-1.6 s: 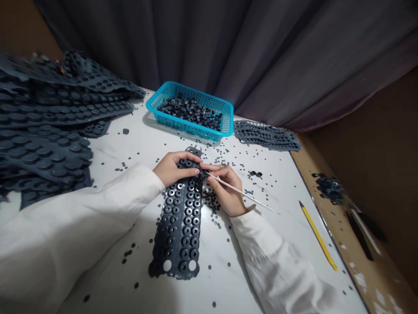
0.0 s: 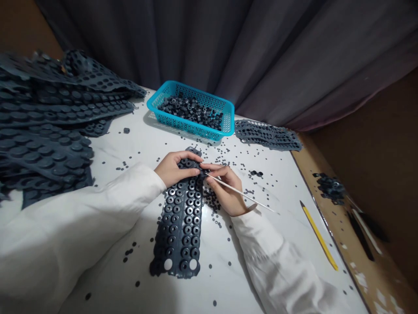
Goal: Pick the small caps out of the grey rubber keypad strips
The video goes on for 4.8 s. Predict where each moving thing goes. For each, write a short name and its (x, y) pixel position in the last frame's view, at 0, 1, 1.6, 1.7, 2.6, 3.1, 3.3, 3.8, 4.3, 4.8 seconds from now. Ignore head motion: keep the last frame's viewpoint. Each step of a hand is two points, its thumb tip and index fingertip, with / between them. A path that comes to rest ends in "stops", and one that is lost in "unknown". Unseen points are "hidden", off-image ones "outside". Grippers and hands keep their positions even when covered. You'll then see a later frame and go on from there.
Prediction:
white picking tool: (240, 193) (247, 184) (246, 183) (246, 183) (246, 184) (246, 184) (245, 184) (245, 187) (256, 190) (274, 256)
grey rubber strip with open rings: (182, 215) (182, 211) (183, 210) (183, 210) (184, 206) (184, 206) (184, 205) (184, 206) (183, 209) (182, 217)
left hand: (200, 171)/(201, 162) (194, 159)/(197, 145) (193, 158)/(196, 143) (193, 158)/(196, 143) (193, 159)/(194, 139) (194, 159)/(194, 138) (193, 161)/(195, 138) (192, 159)/(196, 145) (159, 220)/(167, 218) (154, 258)/(155, 258)
right hand: (208, 178)/(211, 179) (223, 165)/(224, 167) (221, 166)/(222, 168) (221, 165)/(223, 168) (219, 166)/(222, 169) (217, 168)/(220, 170) (217, 168)/(220, 170) (216, 169)/(219, 171) (223, 169)/(226, 171) (221, 221)/(223, 217)

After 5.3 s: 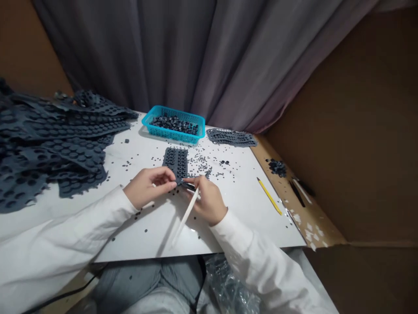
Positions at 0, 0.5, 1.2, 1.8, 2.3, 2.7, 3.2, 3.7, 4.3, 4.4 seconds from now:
white picking tool: (187, 213) (246, 98) (286, 143) (271, 240) (216, 230) (206, 225) (226, 214) (196, 210) (196, 230) (201, 228)
grey rubber strip with open rings: (176, 166) (218, 115) (253, 137) (242, 183) stops
grey rubber strip with capped buttons: hidden hidden hidden hidden (84, 170) (77, 158) (97, 106) (174, 184) stops
left hand: (176, 182)/(172, 183) (217, 183)/(222, 175) (229, 164)/(229, 158) (218, 156)/(218, 150) (100, 168)/(94, 163) (87, 134)/(74, 143) (61, 31)/(47, 45) (172, 145)/(173, 144) (174, 146)/(171, 137) (175, 155)/(174, 141)
right hand: (186, 191)/(192, 189) (247, 87)/(257, 80) (277, 126)/(294, 127) (259, 212)/(268, 217) (196, 209)/(202, 213) (185, 197)/(192, 203) (204, 185)/(212, 186) (179, 208)/(197, 200) (180, 214)/(196, 211) (183, 214)/(199, 210)

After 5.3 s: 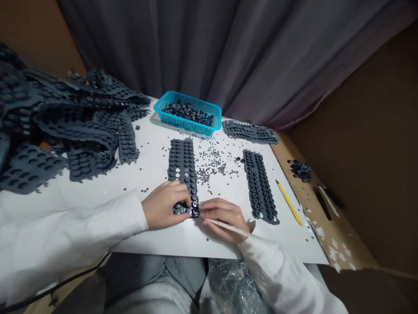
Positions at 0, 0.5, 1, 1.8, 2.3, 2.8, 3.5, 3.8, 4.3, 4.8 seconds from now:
white picking tool: (229, 228) (227, 242) (229, 253) (235, 243) (230, 256) (240, 234) (231, 245) (233, 228) (229, 243) (235, 223)
left hand: (187, 210)/(186, 207) (194, 265)/(200, 237) (194, 256)/(200, 232) stops
right hand: (204, 220)/(201, 215) (201, 227)/(197, 221) (202, 228)/(197, 222) (203, 229)/(199, 224) (201, 226)/(196, 221) (208, 214)/(203, 208) (202, 214)/(196, 211) (203, 218)/(198, 213) (202, 216)/(195, 212) (206, 208)/(201, 204)

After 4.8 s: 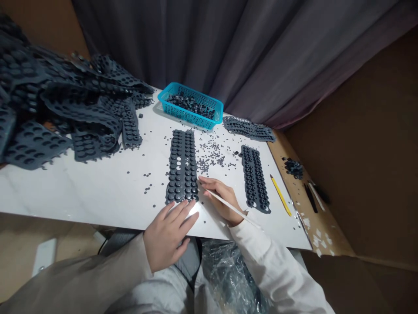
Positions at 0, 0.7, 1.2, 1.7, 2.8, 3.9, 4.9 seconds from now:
white picking tool: (231, 207) (225, 225) (232, 206) (229, 205) (228, 195) (225, 196) (220, 211)
right hand: (205, 193)/(201, 189) (200, 202)/(194, 197) (205, 191)/(201, 188) (200, 194)/(197, 191) (201, 188)/(197, 184) (200, 188)/(196, 185) (199, 184)/(193, 182)

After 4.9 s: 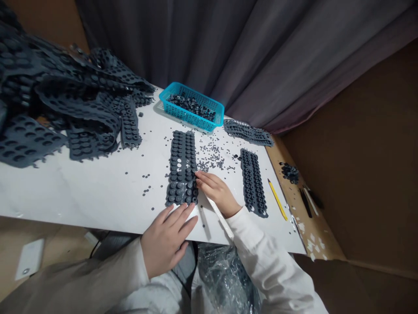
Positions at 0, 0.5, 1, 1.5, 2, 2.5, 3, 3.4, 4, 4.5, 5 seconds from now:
white picking tool: (219, 215) (223, 197) (240, 176) (224, 193) (223, 199) (218, 206) (225, 186) (221, 189) (224, 186) (218, 197) (223, 183)
left hand: (192, 238)/(198, 219) (192, 239)/(198, 219) (192, 238)/(198, 218) (193, 238)/(198, 218) (193, 240)/(198, 219) (180, 237)/(196, 221) (181, 238)/(196, 222) (180, 235)/(196, 220) (178, 238)/(196, 220) stops
right hand: (199, 187)/(193, 185) (207, 176)/(201, 173) (218, 164)/(216, 164) (200, 185)/(197, 183) (199, 186)/(196, 185) (197, 184)/(194, 183) (203, 175)/(200, 172) (198, 179)/(196, 177) (202, 174)/(199, 174) (198, 179)/(194, 178) (201, 172)/(198, 171)

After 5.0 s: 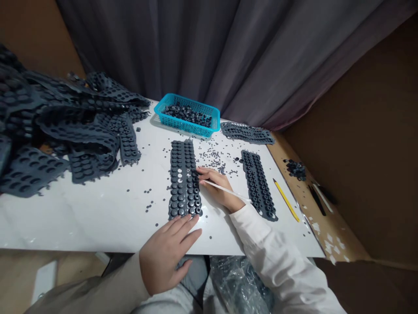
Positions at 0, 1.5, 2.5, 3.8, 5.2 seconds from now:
white picking tool: (225, 190) (223, 184) (223, 179) (216, 187) (217, 179)
left hand: (185, 253)/(202, 233) (184, 253)/(202, 232) (185, 254)/(202, 233) (188, 255)/(203, 233) (181, 235)/(196, 229)
right hand: (202, 181)/(199, 180) (204, 167)/(200, 168) (202, 169)/(200, 170) (197, 169)/(195, 169) (200, 164)/(197, 165)

